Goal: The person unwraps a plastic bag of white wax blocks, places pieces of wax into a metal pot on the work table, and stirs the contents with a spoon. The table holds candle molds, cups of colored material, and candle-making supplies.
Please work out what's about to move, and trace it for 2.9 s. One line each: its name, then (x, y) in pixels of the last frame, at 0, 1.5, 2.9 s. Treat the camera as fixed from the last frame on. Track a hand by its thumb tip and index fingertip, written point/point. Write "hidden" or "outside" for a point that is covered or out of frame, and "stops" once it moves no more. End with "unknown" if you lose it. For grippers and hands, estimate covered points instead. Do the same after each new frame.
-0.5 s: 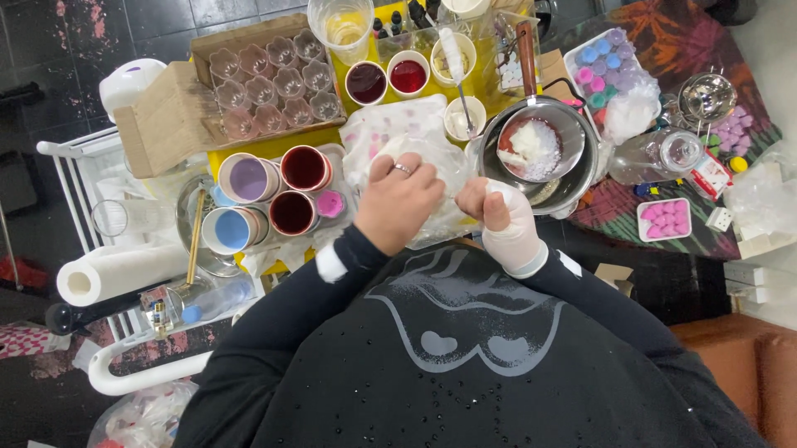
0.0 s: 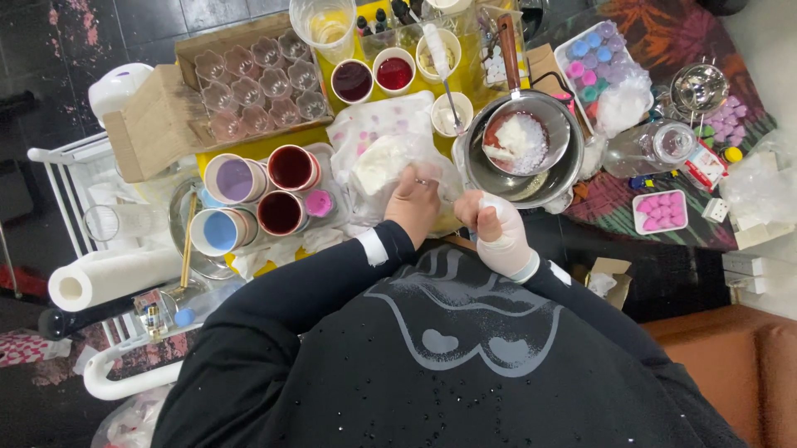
clear plastic bag of white wax: (396, 180) (433, 206) (409, 184)
left hand: (426, 203)/(424, 191) (512, 169)/(516, 133) (365, 201)/(369, 144)
right hand: (489, 214)/(477, 230) (499, 232)/(485, 235) (500, 196)/(475, 193)

